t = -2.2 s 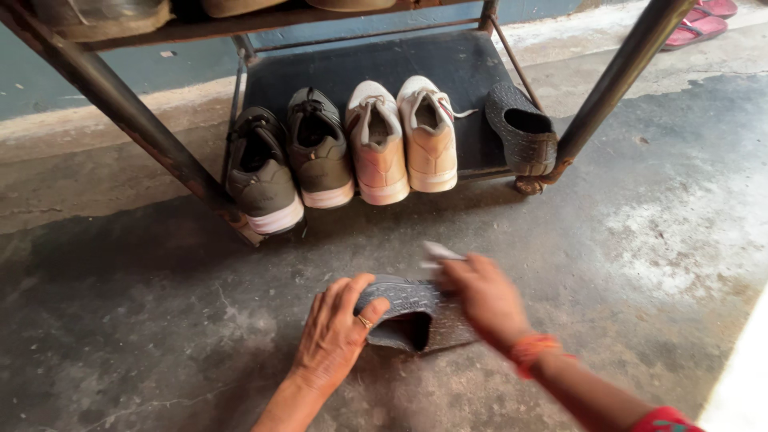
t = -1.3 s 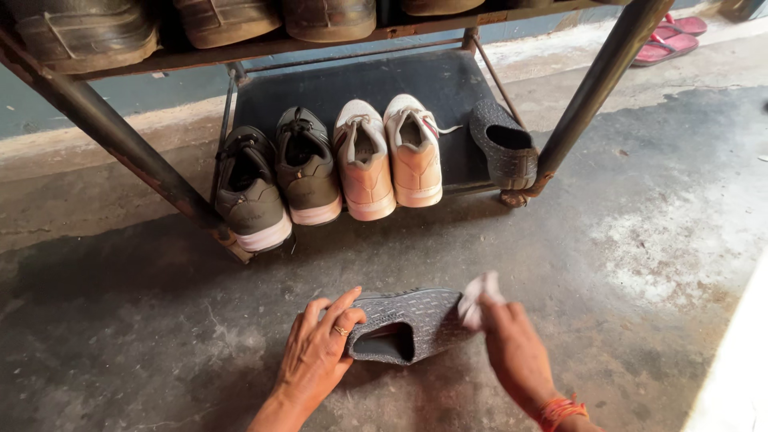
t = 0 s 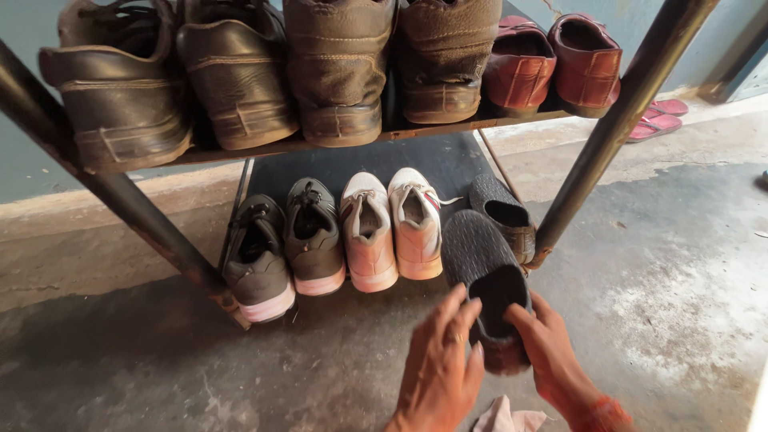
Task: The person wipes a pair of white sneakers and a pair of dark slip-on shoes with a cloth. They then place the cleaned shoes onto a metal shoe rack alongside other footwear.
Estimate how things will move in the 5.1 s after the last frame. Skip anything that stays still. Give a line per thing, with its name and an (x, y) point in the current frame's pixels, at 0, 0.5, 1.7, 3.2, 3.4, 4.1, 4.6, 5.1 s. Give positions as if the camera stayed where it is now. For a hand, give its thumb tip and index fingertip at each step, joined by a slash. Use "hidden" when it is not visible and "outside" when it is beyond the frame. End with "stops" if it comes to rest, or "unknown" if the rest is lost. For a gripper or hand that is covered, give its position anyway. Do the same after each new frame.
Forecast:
dark textured slip-on shoe: (486, 286) (470, 221) (468, 204) (457, 203) (457, 203) (460, 208) (458, 197) (461, 205)
dark textured slip-on shoe: (506, 214) (506, 214) (506, 214) (506, 214) (506, 214) (506, 214) (498, 206) (500, 196)
left hand: (478, 352)/(470, 298) (459, 267)/(465, 214) (499, 258)/(483, 221) (446, 240)/(454, 199) (444, 242)/(446, 196) (444, 245)/(445, 197) (458, 247)/(471, 208) (464, 257)/(466, 221)
right hand: (511, 311)/(502, 292) (494, 221)/(483, 233) (493, 258)/(498, 199) (458, 225)/(483, 223) (463, 226)/(471, 232) (468, 232)/(467, 240) (493, 260)/(503, 225) (496, 238)/(515, 206)

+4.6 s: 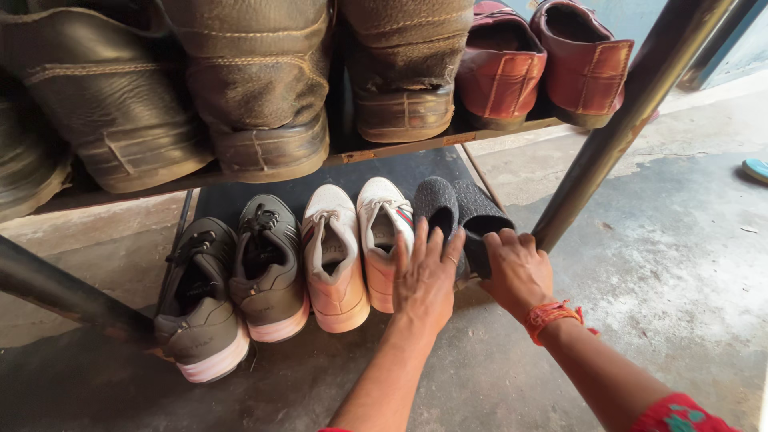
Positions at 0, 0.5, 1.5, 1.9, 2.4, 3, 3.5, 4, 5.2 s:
dark textured slip-on shoe: (438, 216) (441, 223) (447, 223) (449, 226) (449, 226) (449, 226) (460, 219) (484, 307) (484, 307)
dark textured slip-on shoe: (482, 220) (494, 213) (496, 214) (495, 217) (492, 217) (492, 217) (508, 210) (634, 344) (634, 344)
left hand: (440, 271)/(453, 226) (448, 280)/(448, 239) (458, 287)/(448, 241) (454, 279)/(453, 232) (471, 312)/(456, 258) (461, 318)/(446, 256) (453, 267)/(458, 250) (459, 291)/(463, 237) (382, 333)/(406, 165)
right hand: (480, 282)/(490, 243) (483, 263)/(503, 224) (488, 283)/(496, 260) (491, 288)/(498, 244) (489, 313)/(515, 247) (484, 316)/(513, 250) (492, 278)/(498, 250) (487, 286)/(497, 239) (404, 307)/(431, 183)

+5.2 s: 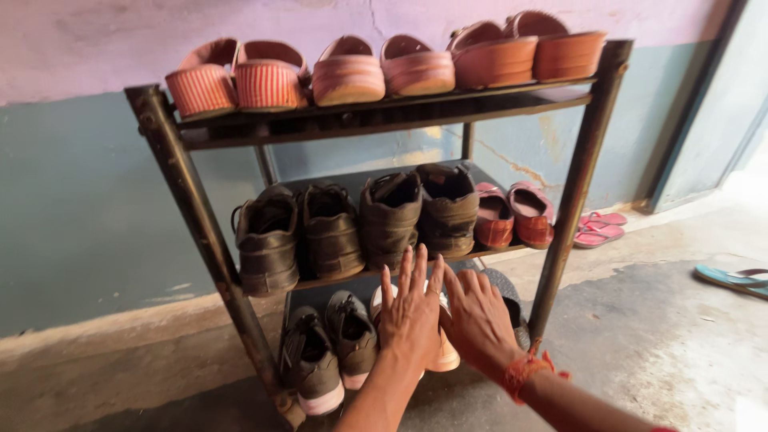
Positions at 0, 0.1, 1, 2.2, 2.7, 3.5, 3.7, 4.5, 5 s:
left hand: (428, 323)/(435, 256) (433, 300)/(435, 238) (484, 257)/(483, 212) (424, 219)/(412, 182) (397, 226)/(403, 202) (305, 248)/(291, 216) (282, 256)/(283, 219) (278, 256)/(284, 215) (338, 178)/(344, 112)
right hand: (437, 308)/(444, 262) (438, 288)/(450, 245) (511, 239)/(517, 223) (443, 236)/(448, 192) (434, 221)/(438, 210) (335, 242)/(331, 202) (330, 237)/(337, 214) (315, 244)/(316, 212) (358, 150)/(366, 138)

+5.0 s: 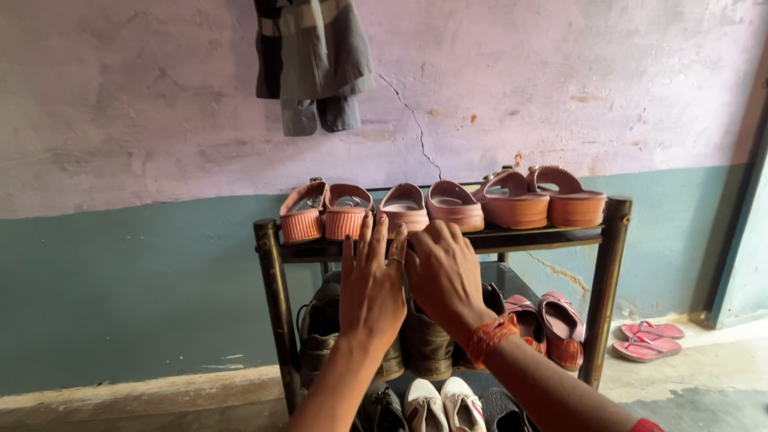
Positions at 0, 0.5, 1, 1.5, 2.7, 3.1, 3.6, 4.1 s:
left hand: (392, 269)/(399, 224) (393, 242)/(410, 202) (415, 217)/(416, 207) (414, 228)/(421, 206) (410, 256)/(380, 205) (397, 281)/(363, 229) (399, 308)/(360, 255) (399, 309)/(365, 259)
right hand: (408, 253)/(413, 243) (441, 234)/(465, 195) (431, 223)/(455, 195) (430, 221)/(455, 198) (436, 255)/(467, 204) (437, 275)/(476, 224) (441, 313)/(473, 261) (446, 309)/(476, 256)

